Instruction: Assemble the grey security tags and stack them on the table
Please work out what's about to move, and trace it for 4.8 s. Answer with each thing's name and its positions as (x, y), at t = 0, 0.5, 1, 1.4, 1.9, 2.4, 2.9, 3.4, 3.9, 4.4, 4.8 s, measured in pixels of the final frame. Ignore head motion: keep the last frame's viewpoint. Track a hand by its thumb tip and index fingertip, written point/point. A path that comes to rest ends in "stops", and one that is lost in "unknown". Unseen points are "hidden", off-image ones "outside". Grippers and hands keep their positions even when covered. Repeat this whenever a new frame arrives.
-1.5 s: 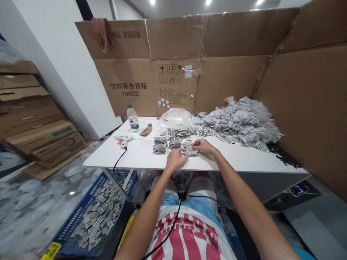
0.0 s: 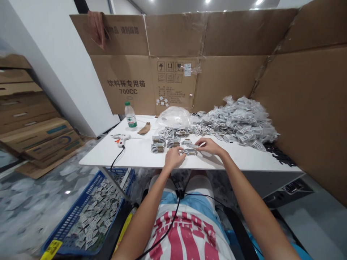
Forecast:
right hand: (197, 149)/(196, 146) (195, 153)/(192, 150) (190, 145)/(187, 140) (191, 145)/(190, 143) (194, 150)/(193, 149) (193, 151)/(191, 148) (193, 151)/(192, 148) (194, 153)/(192, 147) stops

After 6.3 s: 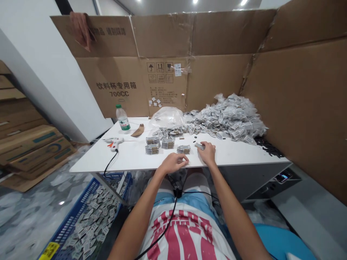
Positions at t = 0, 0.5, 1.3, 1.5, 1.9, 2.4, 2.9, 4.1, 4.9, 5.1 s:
grey security tag: (200, 146) (205, 144) (200, 154) (198, 155) (195, 155) (195, 156) (192, 155) (187, 151) hidden hidden
left hand: (188, 163)/(188, 164) (194, 160)/(191, 165) (196, 160)/(191, 166) (196, 161)/(191, 166) (196, 159)/(190, 166) (195, 158)/(188, 165) (195, 160)/(193, 165) (187, 150)/(180, 159) (178, 144)/(178, 146) unknown
right hand: (198, 148)/(200, 144) (203, 145)/(205, 141) (203, 152)/(203, 147) (199, 155)/(200, 151) (198, 156)/(195, 153) (198, 156)/(195, 153) (193, 156)/(195, 154) (191, 156)/(187, 154) (190, 148)/(190, 145) (188, 149)/(188, 147)

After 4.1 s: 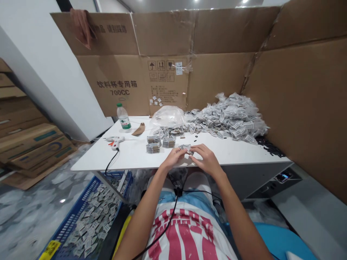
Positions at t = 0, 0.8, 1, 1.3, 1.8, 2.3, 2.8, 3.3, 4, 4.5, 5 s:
stack of grey security tags: (184, 148) (184, 148) (183, 148) (184, 148) (184, 148) (184, 149) (185, 148) (180, 149) (173, 148) (168, 148) (166, 148)
left hand: (188, 149)/(181, 157) (179, 143)/(179, 145) unknown
right hand: (192, 155)/(188, 153) (191, 147)/(191, 144) (189, 148)/(189, 146) (189, 148)/(189, 144) (189, 148)/(188, 144) (188, 149)/(188, 141) (191, 154)/(191, 146) (186, 154)/(185, 149) (178, 154)/(181, 151) (175, 154)/(175, 147) (177, 148)/(177, 146)

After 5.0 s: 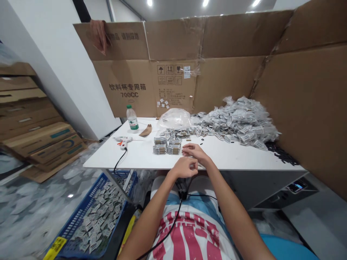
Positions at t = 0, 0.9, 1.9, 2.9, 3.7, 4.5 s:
grey security tag: hidden (194, 143) (196, 150) (195, 150) (193, 152) (194, 155)
left hand: (195, 171)/(196, 171) (193, 157)/(199, 154) (195, 153)/(193, 157) (196, 152)/(190, 159) (196, 154)/(192, 158) (191, 149)/(189, 154)
right hand: (184, 150)/(184, 148) (195, 147)/(194, 144) (197, 154)/(198, 153) (196, 157)/(197, 154) (196, 155)/(196, 151) (196, 159)/(197, 156)

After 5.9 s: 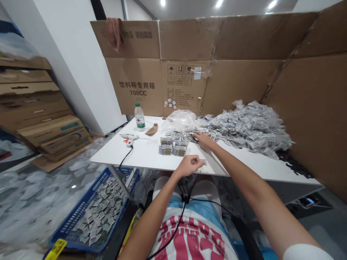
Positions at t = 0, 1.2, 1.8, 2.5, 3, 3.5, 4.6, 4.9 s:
handful of grey security tags: hidden hidden (213, 154) (205, 156) (205, 158) stops
left hand: (205, 162)/(198, 167) (201, 159)/(199, 162) (198, 155)/(201, 149) (204, 159)/(198, 163) (203, 158)/(197, 163) (206, 162)/(200, 161) (206, 159)/(201, 164) (205, 159)/(202, 164)

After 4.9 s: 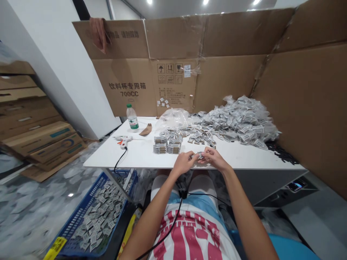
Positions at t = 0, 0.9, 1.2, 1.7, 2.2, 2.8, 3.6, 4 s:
left hand: (199, 155)/(196, 160) (199, 160)/(196, 163) (196, 154)/(192, 160) (195, 156)/(193, 159) (194, 155)/(192, 159) (191, 151)/(191, 153) (189, 154)/(193, 154) (189, 154)/(193, 154)
right hand: (202, 155)/(205, 156) (200, 156)/(200, 155) (197, 160)/(199, 159) (199, 156)/(197, 155) (199, 160)/(200, 154) (200, 158)/(201, 155) (196, 158)/(198, 156) (196, 159)/(198, 157)

